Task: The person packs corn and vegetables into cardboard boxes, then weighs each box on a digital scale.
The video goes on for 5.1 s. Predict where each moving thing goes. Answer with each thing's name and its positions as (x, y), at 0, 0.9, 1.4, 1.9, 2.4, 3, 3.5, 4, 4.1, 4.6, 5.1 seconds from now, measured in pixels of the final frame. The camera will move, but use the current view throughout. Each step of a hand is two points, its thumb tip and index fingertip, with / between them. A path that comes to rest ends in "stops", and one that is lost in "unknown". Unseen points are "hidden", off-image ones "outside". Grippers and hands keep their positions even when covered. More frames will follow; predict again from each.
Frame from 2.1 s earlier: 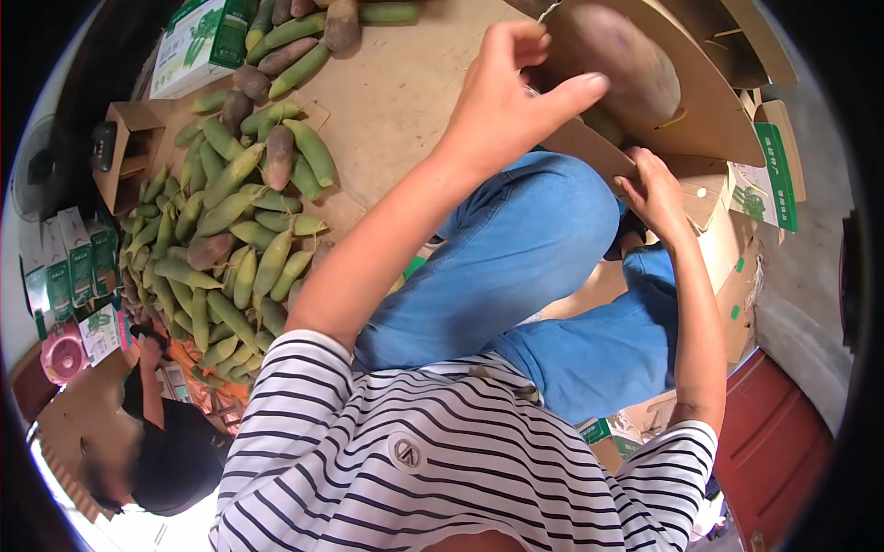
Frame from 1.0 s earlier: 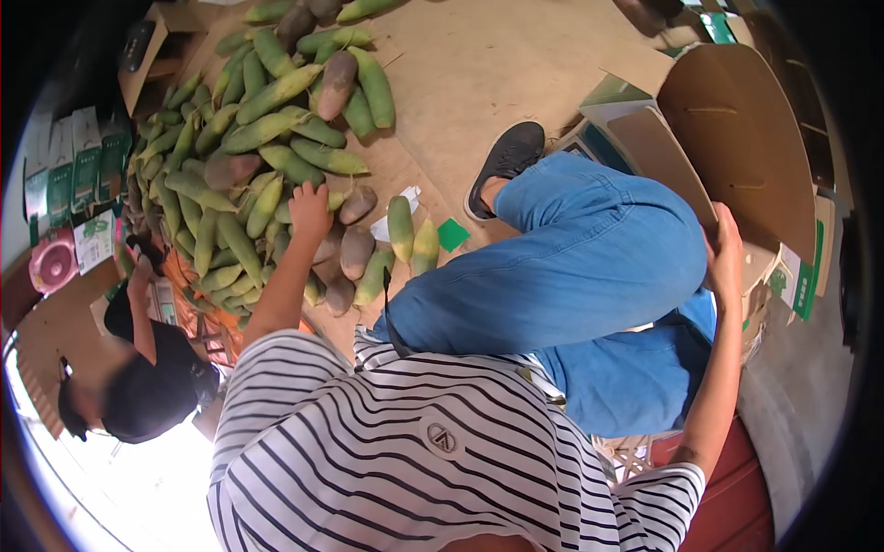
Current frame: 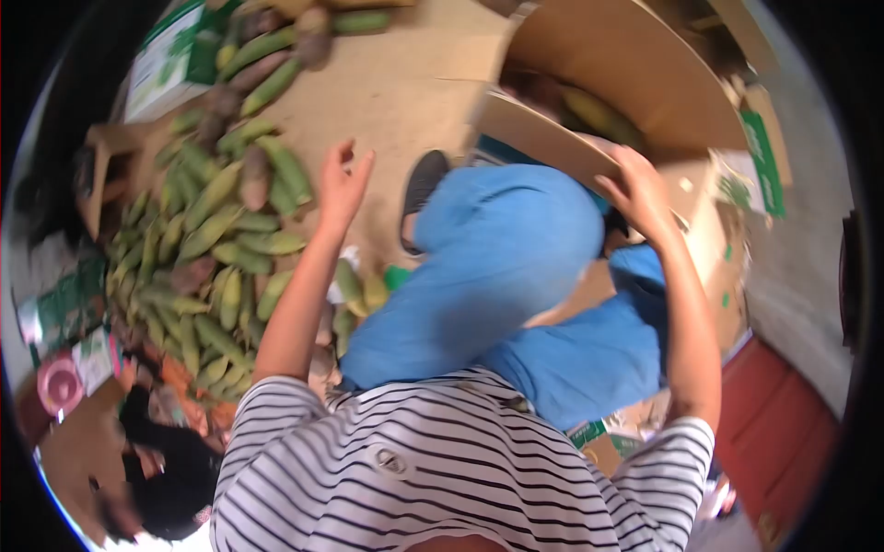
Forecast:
purple-brown radish: (254, 177) (266, 168) (484, 103) (591, 94) stops
curved green radish: (287, 168) (287, 168) (328, 132) (409, 89) stops
small purple radish: (321, 317) (321, 317) (321, 317) (321, 317) (321, 317) (321, 317) (321, 317) (321, 317) (321, 317) (321, 309) (330, 141)
cardboard produce box: (601, 103) (593, 102) (616, 111) (612, 113) (612, 137) (604, 137) (601, 113) (583, 118) (579, 118) stops
left hand: (374, 157)/(351, 142) (275, 179)/(276, 195) (460, 158)/(450, 107) (522, 230)/(520, 172) (546, 234)/(561, 182) (547, 233)/(554, 178) (456, 159)/(450, 136) (327, 313)/(306, 299) (329, 315)/(304, 300) (334, 310)/(303, 296) (349, 267)/(328, 259)
right hand: (604, 178)/(610, 150) (601, 177)/(606, 155) (603, 181)/(611, 164) (605, 180)/(614, 156) (638, 158)/(649, 140) (627, 183)/(636, 164) (615, 188)/(625, 163) (610, 182)/(618, 157) stops

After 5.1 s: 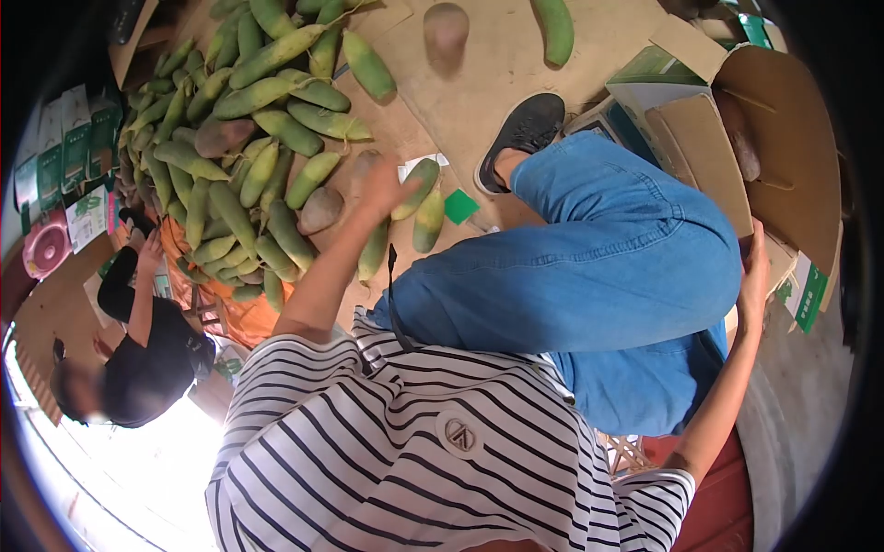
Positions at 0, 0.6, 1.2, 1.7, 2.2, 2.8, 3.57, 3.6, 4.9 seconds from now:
short green radish: (416, 188) (402, 40) (388, 10) stops
short green radish: (428, 218) (428, 218) (441, 84) (512, 10) stops
long green radish: (373, 248) (373, 248) (373, 248) (379, 227) (460, 56) (498, 53) stops
slim purple radish: (365, 168) (365, 168) (365, 168) (365, 168) (365, 163) (427, 28) (440, 12) (440, 12) hidden
pinkish purple radish: (320, 210) (320, 210) (320, 210) (320, 210) (320, 210) (307, 220) (427, 79) (486, 76) (486, 76)
light green radish: (312, 179) (312, 179) (312, 179) (312, 179) (312, 179) (312, 179) (312, 179) (312, 179) (348, 182)
left hand: (418, 179)/(395, 162) (421, 128)/(393, 125) (417, 136)/(392, 131) (395, 229)/(371, 205) (379, 175)/(357, 162) (346, 210)/(324, 187) (367, 154)/(341, 139) (365, 170)/(342, 155) (354, 207)/(335, 192)

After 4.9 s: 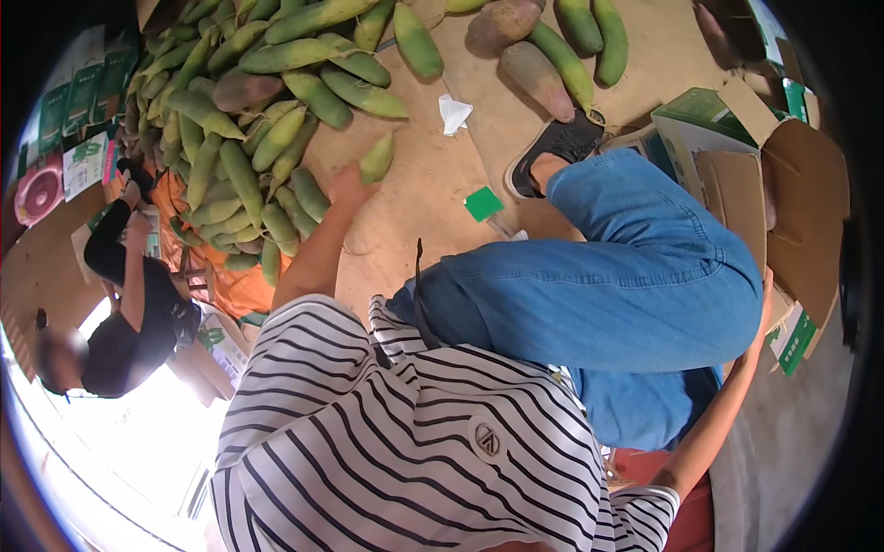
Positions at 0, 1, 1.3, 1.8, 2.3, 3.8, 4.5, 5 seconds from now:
light green radish: (373, 160) (447, 107) stops
dark green radish with pale tip: (309, 195) (331, 192) (349, 183) (492, 51) (462, 46) stops
large green radish: (280, 228) (280, 228) (280, 228) (280, 228) (280, 228) (502, 65) stops
green radish: (296, 214) (296, 214) (296, 214) (296, 214) (296, 214) (322, 199) (368, 139) (579, 180)
left hand: (376, 187)/(357, 169) (343, 195)/(321, 216) (368, 178)/(362, 193) (411, 119)/(392, 114) (321, 221)/(315, 228) (332, 201)/(320, 196) (380, 134)/(361, 110) (661, 256)/(664, 190)

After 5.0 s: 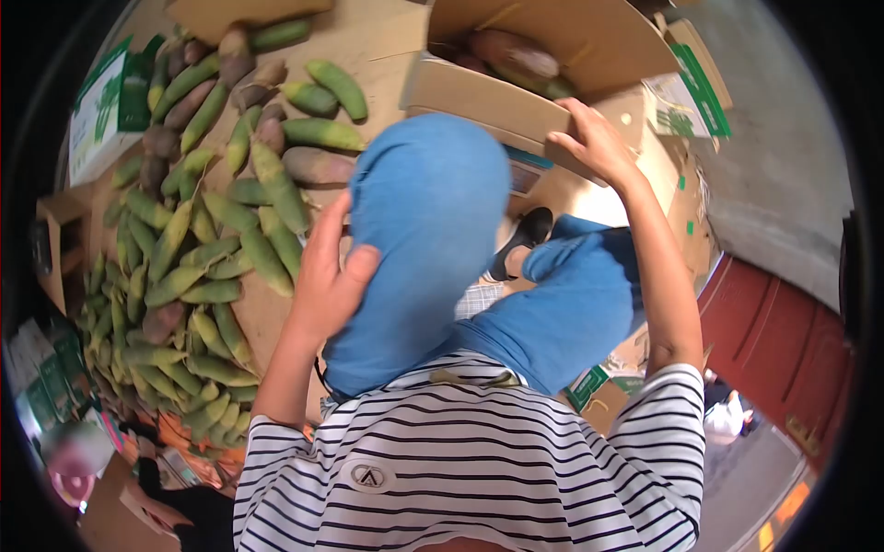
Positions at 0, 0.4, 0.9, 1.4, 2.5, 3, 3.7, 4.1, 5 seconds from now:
purple-brown radish: (514, 54) (514, 54) (514, 54) (514, 54) (609, 127) hidden hidden hidden hidden
cardboard produce box: (525, 80) (527, 88) (527, 88) (556, 92) (665, 174) (661, 336) (682, 321) hidden hidden
cardboard produce box: hidden hidden hidden hidden outside outside outside outside (571, 68)
left hand: (361, 235)/(348, 188) (527, 87)/(518, 9) (534, 147)/(596, 98) (591, 137)/(603, 126) (692, 93)/(688, 80) (681, 303)/(680, 302) (610, 161)/(614, 145) (590, 142)/(595, 131) (584, 109)/(610, 79)
right hand: (553, 136)/(559, 106) (658, 136)/(660, 120) (641, 185)/(636, 183) (634, 200)/(612, 196) (707, 235)/(696, 230) (673, 380)/(666, 378) (723, 171)/(714, 175) unknown

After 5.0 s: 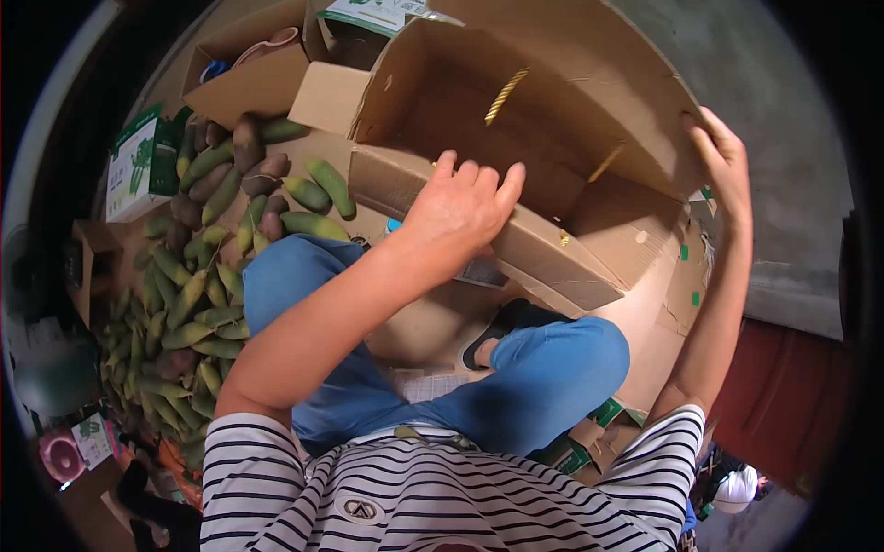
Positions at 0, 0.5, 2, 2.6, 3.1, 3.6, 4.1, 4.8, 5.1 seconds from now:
light green radish: hidden hidden (270, 317) (270, 317) (270, 317) (270, 317) (270, 317) (286, 311) (302, 310)
large green radish: hidden hidden (303, 241) (343, 200) (383, 163) stops
green radish: hidden hidden (254, 334) (254, 334) (262, 328) (244, 277) hidden hidden hidden
cardboard produce box: (511, 166) (479, 192) (475, 175) (474, 163) (465, 179) (467, 177) (464, 161) (463, 179) (466, 174)
left hand: (482, 224)/(509, 187) (475, 242)/(479, 237) (309, 280)/(280, 257) (443, 192)/(434, 163) (276, 330)/(258, 332) (273, 291)/(252, 272) (447, 202)/(434, 174) (298, 312)/(284, 318) (309, 324)/(306, 314)
right hand: (689, 120)/(680, 108) (516, 230)/(513, 180) (499, 240)/(494, 223) (505, 241)/(495, 224) (500, 240)/(494, 222) (496, 239)/(494, 225) (494, 244)/(486, 227) (491, 242)/(487, 228) (492, 242)/(493, 229)

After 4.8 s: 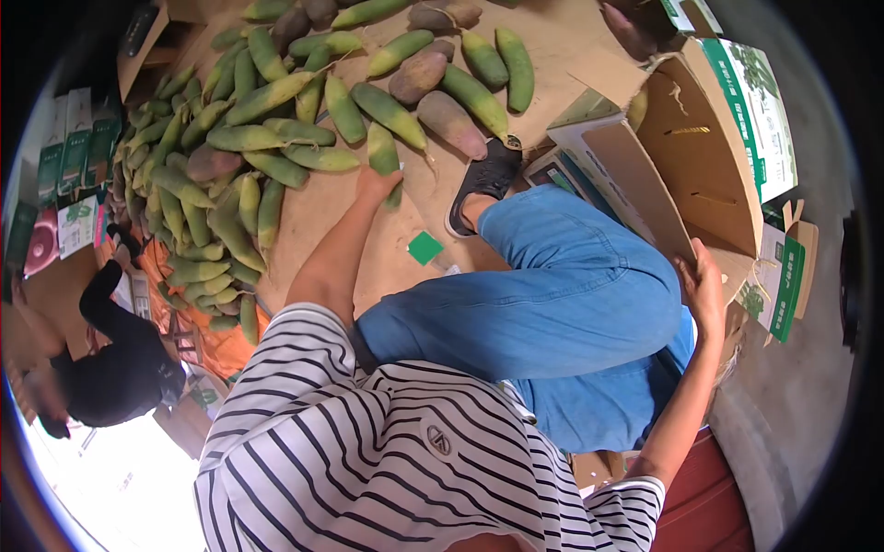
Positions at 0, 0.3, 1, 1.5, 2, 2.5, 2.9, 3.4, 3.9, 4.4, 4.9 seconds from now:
pinkish purple radish: (452, 124) (452, 124) (452, 124) (451, 124) (460, 127) (595, 169) (681, 213) stops
light green radish: (384, 163) (437, 180) (681, 208) (681, 208) (681, 208) hidden hidden hidden hidden hidden hidden
dark green radish with pale tip: (388, 113) (388, 113) (388, 113) (388, 113) (388, 113) (388, 113) (388, 113) (381, 113) (480, 111) (672, 180) (672, 180)
cardboard produce box: (663, 172) (679, 176) (680, 174) (672, 177) (685, 176) (683, 164) (672, 167) (669, 167) (681, 167) (692, 180) (667, 166)
left hand: (400, 172)/(376, 170) (448, 205)/(439, 188) (595, 146)/(603, 122) (463, 135)/(477, 119) (495, 155)/(472, 112) (715, 239)/(734, 202) (428, 134)/(419, 131) (410, 124)/(400, 132) (473, 176)/(464, 148) (690, 176)/(708, 132) (436, 80)/(420, 50)

